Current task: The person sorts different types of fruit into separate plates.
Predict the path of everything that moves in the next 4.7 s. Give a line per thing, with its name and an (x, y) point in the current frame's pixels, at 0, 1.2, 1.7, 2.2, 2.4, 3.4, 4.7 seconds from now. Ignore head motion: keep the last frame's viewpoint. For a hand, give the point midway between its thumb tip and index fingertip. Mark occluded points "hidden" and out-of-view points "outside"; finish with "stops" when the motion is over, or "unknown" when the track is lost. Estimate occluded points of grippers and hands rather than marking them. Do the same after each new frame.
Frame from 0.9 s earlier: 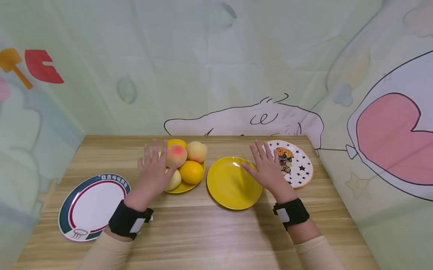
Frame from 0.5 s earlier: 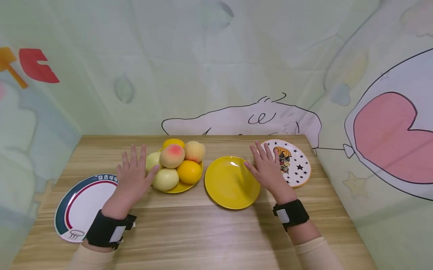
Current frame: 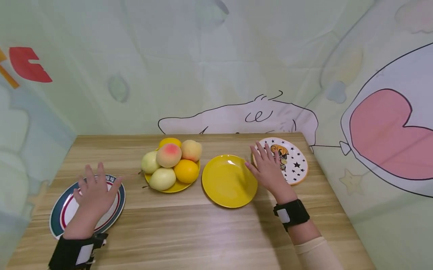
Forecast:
white plate with teal and red rim: (87, 208) (87, 208) (96, 212) (104, 215) (111, 219) (136, 230) (158, 230)
yellow plate: (230, 181) (230, 181) (230, 181) (230, 181) (230, 181) (230, 181) (244, 209)

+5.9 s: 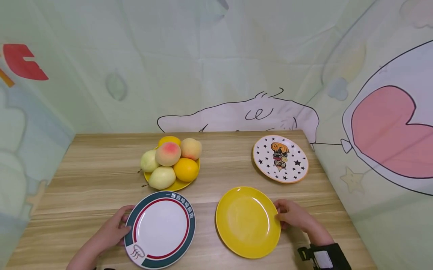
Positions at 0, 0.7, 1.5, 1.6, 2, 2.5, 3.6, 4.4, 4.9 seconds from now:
white cartoon plate with black stars: (281, 159) (281, 159) (272, 158) (270, 158) (260, 158) (251, 158) (243, 160) stops

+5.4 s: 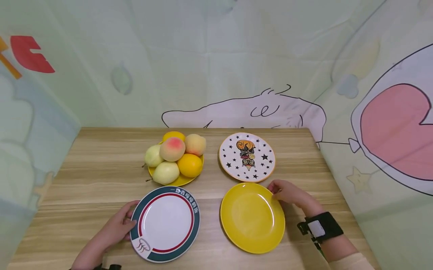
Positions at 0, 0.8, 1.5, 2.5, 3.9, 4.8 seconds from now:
peach with red blush: (173, 149) (173, 149) (173, 149) (171, 150) (166, 152) (154, 169)
right hand: (275, 194) (246, 143) (196, 132) (162, 146) (160, 151) (148, 171)

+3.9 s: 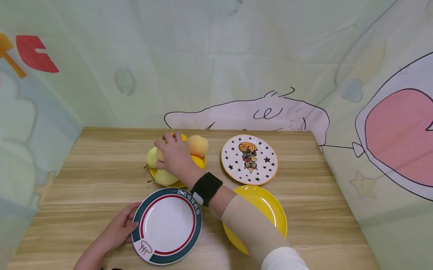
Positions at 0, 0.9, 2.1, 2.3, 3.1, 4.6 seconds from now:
peach with red blush: (168, 153) (156, 170) (151, 204) (151, 210) hidden hidden
right hand: (162, 152) (150, 173) (144, 213) (144, 219) (150, 231) (149, 231)

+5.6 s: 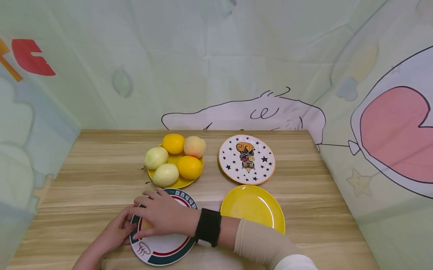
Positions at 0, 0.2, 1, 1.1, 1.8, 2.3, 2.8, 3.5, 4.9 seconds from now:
right hand: (137, 224) (135, 214) (150, 175) (152, 171) (174, 142) (185, 133) (190, 134) (190, 140) (196, 139)

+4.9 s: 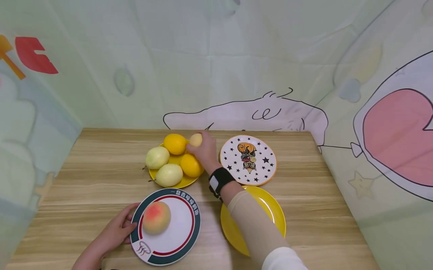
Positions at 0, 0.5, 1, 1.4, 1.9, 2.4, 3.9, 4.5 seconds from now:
pale yellow-orange peach: (199, 143) (202, 140) (205, 140) (205, 144) (200, 155) (192, 175) (178, 217) (178, 215)
right hand: (197, 139) (201, 137) (204, 137) (203, 139) (196, 153) (187, 175) (175, 220) (175, 218)

